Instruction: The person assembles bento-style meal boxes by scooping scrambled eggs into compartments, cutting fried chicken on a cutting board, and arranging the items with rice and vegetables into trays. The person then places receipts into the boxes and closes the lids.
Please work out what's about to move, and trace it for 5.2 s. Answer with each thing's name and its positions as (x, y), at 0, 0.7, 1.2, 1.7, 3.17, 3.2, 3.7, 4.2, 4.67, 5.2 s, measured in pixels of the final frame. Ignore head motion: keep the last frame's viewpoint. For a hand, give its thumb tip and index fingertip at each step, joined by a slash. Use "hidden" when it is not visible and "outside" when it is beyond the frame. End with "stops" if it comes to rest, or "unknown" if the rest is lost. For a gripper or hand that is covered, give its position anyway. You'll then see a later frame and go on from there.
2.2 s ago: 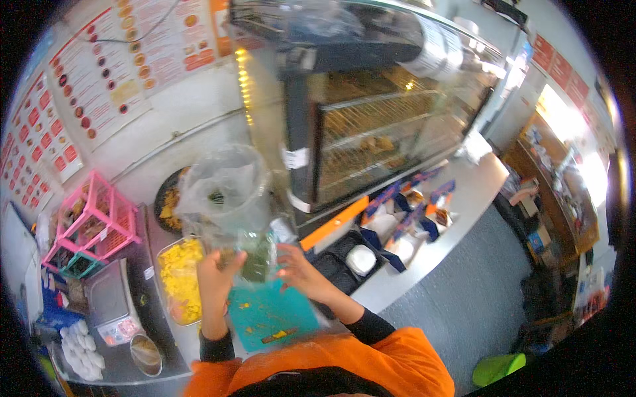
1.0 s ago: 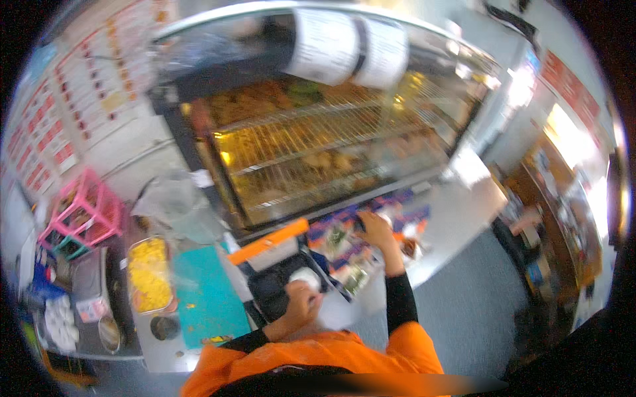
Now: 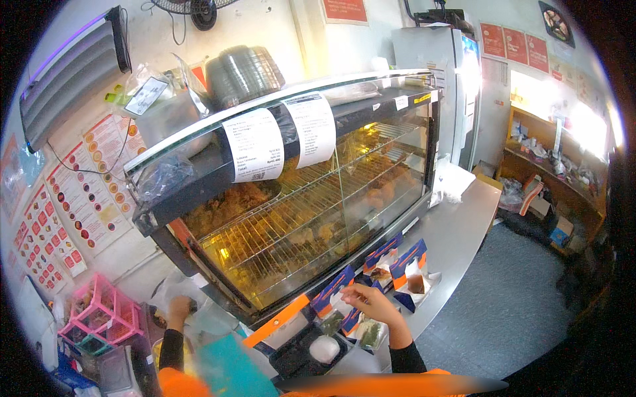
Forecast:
clear sachet of green sauce: (332, 323) (332, 323) (332, 323) (332, 323) (332, 323) (332, 323) (332, 323) (334, 319) (341, 306) (352, 303)
clear sachet of green sauce: hidden hidden (164, 301) (360, 327) (426, 288) stops
clear sachet of green sauce: hidden hidden (166, 298) (351, 308) (387, 285) (387, 284) hidden hidden hidden hidden
blue and orange paper meal box: (366, 329) (366, 329) (366, 329) (366, 329) (366, 329) (366, 329) (366, 329) (366, 329) (366, 329) (375, 344)
left hand: (190, 303)/(187, 304) (177, 304)/(171, 295) (156, 301)/(157, 298) (346, 304)/(333, 308) (393, 303)/(390, 297) (394, 302)/(390, 297) (401, 293)/(398, 287) (333, 324)/(330, 314) (337, 319)/(334, 315) (347, 325)/(341, 314)
right hand: (348, 300)/(344, 292) (321, 354)/(313, 343) (339, 342)/(327, 333) (351, 323)/(344, 306) (389, 277)/(381, 281) (392, 275)/(385, 279) (384, 278)/(378, 263) (353, 310)/(336, 308) (360, 312)/(347, 301) (389, 326)/(374, 317)

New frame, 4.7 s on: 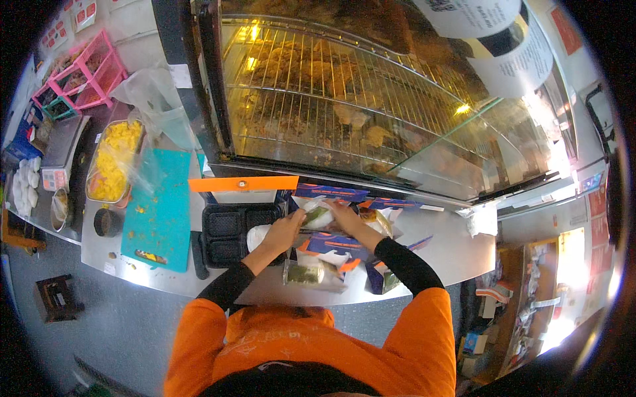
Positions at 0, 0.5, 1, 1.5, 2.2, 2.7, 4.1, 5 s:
small metal scoop cup: hidden hidden hidden (78, 160) (78, 160) (79, 159) (101, 187) (106, 190)
clear plastic cover sheet: (133, 164) (133, 164) (133, 164) (133, 164) (133, 164) (139, 173) (165, 180) (165, 180)
blue and orange paper meal box: (320, 266) (310, 278) (324, 263) stops
left hand: (301, 221)/(302, 214) (303, 231)/(308, 216) (301, 239)/(306, 216) (260, 264)/(269, 245) (94, 201)/(91, 192) (86, 169)/(80, 159) (114, 200)/(110, 191) (108, 203)/(95, 189)
right hand: (324, 229)/(323, 207) (337, 276)/(333, 256) (322, 227)/(324, 211) (151, 226)/(149, 214) (187, 180)/(197, 163) (104, 167)/(112, 160) (102, 195)/(107, 183) (107, 203)/(111, 187)

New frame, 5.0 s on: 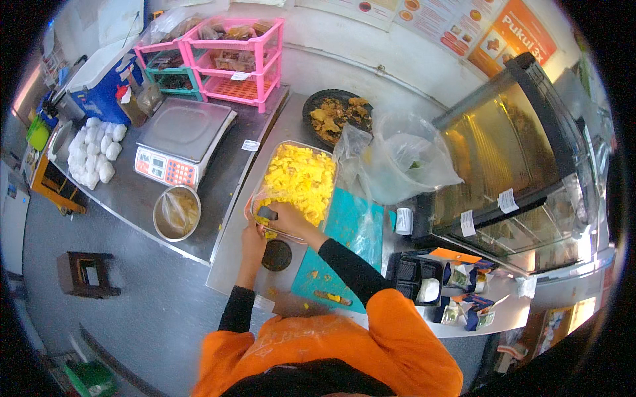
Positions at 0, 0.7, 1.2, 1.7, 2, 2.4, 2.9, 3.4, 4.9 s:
small metal scoop cup: (266, 213) (311, 216) (482, 324) (474, 312) (479, 314) (487, 316) (348, 245) (285, 207) (460, 316)
left hand: (261, 227)/(246, 207) (268, 240)/(268, 221) (459, 325)/(464, 323) (457, 320)/(463, 312) (456, 317)/(463, 309) (460, 318)/(470, 313) (314, 238)/(305, 223) (272, 214)/(260, 204) (431, 310)/(444, 303)
right hand: (262, 227)/(267, 210) (313, 215)/(303, 205) (480, 323)/(482, 317) (465, 317)/(473, 308) (471, 319)/(478, 312) (481, 320)/(490, 317) (353, 256)/(354, 236) (284, 218)/(288, 208) (460, 321)/(459, 310)

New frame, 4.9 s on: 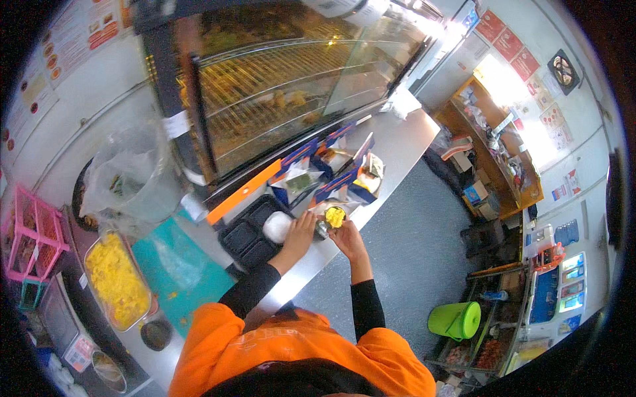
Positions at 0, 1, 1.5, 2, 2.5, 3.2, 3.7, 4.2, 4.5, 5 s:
small metal scoop cup: (335, 216) (312, 215) (315, 216) (329, 207) (132, 312) (137, 308) (128, 298) (308, 175) (338, 149) (337, 154)
left hand: (310, 232)/(315, 215) (305, 241)/(303, 224) (303, 243)/(300, 226) (298, 248)/(303, 227) (123, 327)/(107, 329) (118, 313)/(112, 303) (108, 313)/(103, 301) (268, 230)/(276, 225) (317, 177)/(326, 171) (331, 181)/(339, 171)
right hand: (342, 218)/(332, 209) (313, 227)/(307, 216) (314, 226)/(312, 209) (329, 218)/(334, 199) (143, 318)/(125, 310) (145, 315)/(137, 299) (128, 295)/(130, 295) (321, 163)/(297, 161) (344, 143)/(332, 148) (340, 151)/(332, 160)

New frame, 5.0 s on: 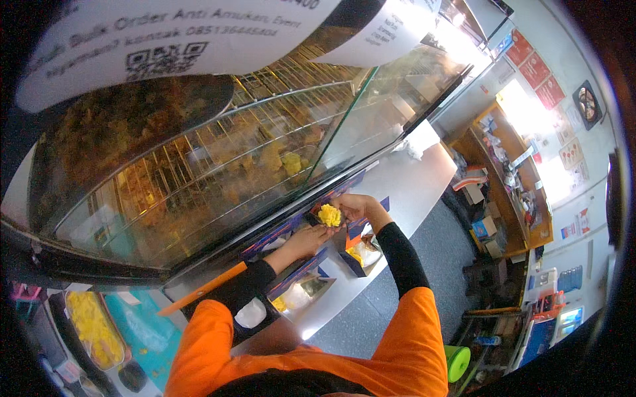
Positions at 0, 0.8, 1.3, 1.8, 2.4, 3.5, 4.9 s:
small metal scoop cup: (329, 214) (313, 216) (328, 213) (342, 228) (103, 346) (105, 333) (202, 348)
left hand: (319, 243)/(331, 231) (316, 245)/(316, 234) (302, 248)/(306, 243) (242, 324)/(251, 303) (101, 349)/(89, 345) (96, 356)/(92, 343) (189, 348)/(189, 342)
right hand: (333, 212)/(322, 221) (309, 219)/(316, 206) (318, 215)/(328, 211) (339, 234)/(340, 220) (113, 346)/(102, 344) (105, 340)/(110, 334) (206, 339)/(187, 339)

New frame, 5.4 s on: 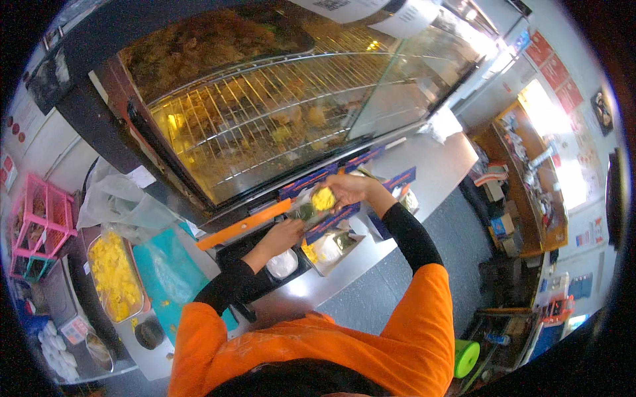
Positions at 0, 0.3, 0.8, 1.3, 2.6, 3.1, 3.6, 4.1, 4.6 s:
small metal scoop cup: (323, 199) (300, 208) (303, 209) (306, 203) (329, 196) (353, 182) (289, 257) (116, 301) (125, 295)
left hand: (296, 236)/(298, 232) (299, 248)/(300, 242) (301, 249)/(302, 241) (307, 239)/(310, 228) (305, 220)/(309, 203) (321, 202)/(327, 190) (242, 274)/(251, 258) (130, 310)/(124, 306) (129, 310)/(123, 303)
right hand: (321, 185)/(311, 198) (293, 212)/(298, 208) (292, 221)/(303, 198) (297, 223)/(299, 195) (319, 198)/(323, 186) (364, 179)/(351, 177) (304, 263)/(284, 243) (122, 307)/(117, 297) (124, 300)/(128, 293)

